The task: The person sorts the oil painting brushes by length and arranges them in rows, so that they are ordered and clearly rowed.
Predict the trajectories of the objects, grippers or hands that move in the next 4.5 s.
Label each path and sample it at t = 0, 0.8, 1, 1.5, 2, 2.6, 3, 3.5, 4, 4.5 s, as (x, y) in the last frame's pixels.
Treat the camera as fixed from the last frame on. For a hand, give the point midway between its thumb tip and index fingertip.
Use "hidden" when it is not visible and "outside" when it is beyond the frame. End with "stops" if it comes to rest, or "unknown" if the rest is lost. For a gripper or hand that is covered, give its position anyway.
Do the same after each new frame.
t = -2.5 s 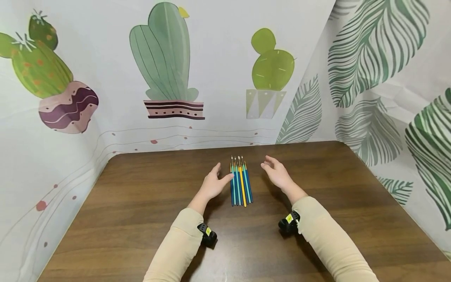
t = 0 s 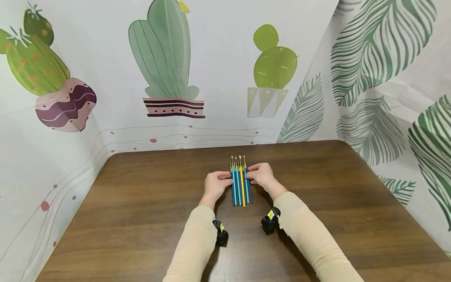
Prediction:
short dark blue paintbrush: (249, 183) (262, 171) (267, 170) (274, 165) (278, 162) (281, 160) stops
right hand: (247, 173) (261, 164) (266, 160) (273, 157) (278, 155) (282, 154) stops

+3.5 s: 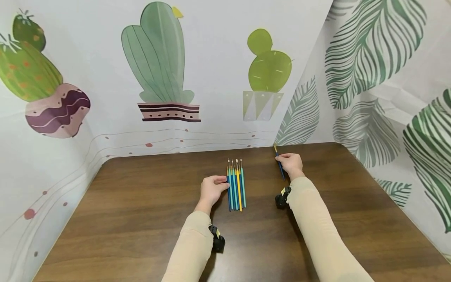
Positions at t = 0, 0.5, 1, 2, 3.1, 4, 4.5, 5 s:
right hand: (279, 158) (279, 158) (279, 158) (284, 154) (271, 160) (260, 167) (254, 170) (250, 169)

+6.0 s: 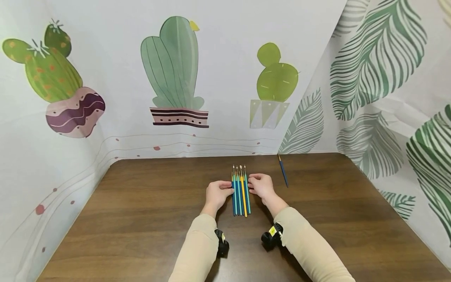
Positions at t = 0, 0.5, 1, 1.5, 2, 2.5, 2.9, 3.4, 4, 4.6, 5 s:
long mint green paintbrush: (248, 190) (247, 190) (249, 190) (248, 190) (248, 190) (248, 191) (248, 191) (257, 190) (273, 195) (290, 203) (297, 208)
right hand: (250, 178) (251, 178) (253, 177) (253, 178) (251, 177) (245, 180) (246, 180) (255, 178) (272, 182) (288, 187) (295, 192)

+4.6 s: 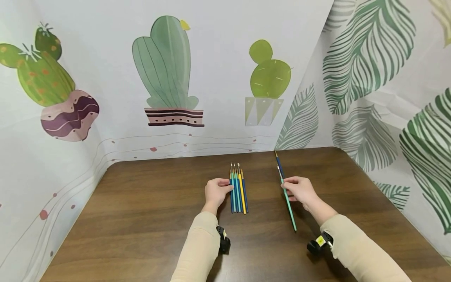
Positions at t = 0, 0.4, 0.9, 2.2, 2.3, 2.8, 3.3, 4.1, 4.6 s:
long mint green paintbrush: (287, 199) (293, 203) (297, 211) (299, 218) (298, 218) (300, 218) (299, 210) stops
right hand: (284, 183) (292, 187) (295, 196) (294, 204) (294, 204) (294, 203) (294, 194) (280, 187) (269, 184)

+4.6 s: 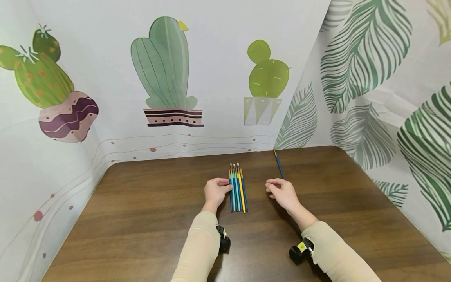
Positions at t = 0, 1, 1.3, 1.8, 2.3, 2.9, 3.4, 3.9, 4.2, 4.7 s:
short dark blue paintbrush: (245, 191) (245, 191) (245, 191) (245, 191) (243, 191) (244, 191) (244, 193) (246, 193) (249, 189) (257, 184)
right hand: (268, 183) (251, 179) (248, 178) (247, 178) (247, 177) (245, 177) (240, 182) (242, 181) (246, 179) (255, 175)

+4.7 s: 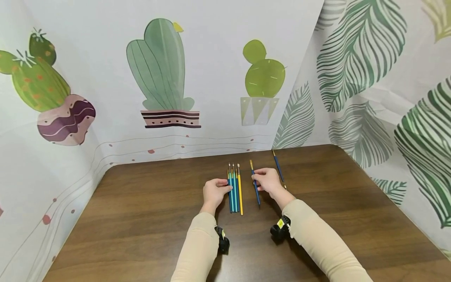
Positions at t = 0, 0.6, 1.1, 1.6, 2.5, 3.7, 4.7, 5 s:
short dark blue paintbrush: (255, 184) (266, 178) (276, 171) (281, 166) stops
right hand: (254, 175) (266, 169) (277, 163) (280, 159) (283, 158) (281, 161) (283, 157) (281, 155)

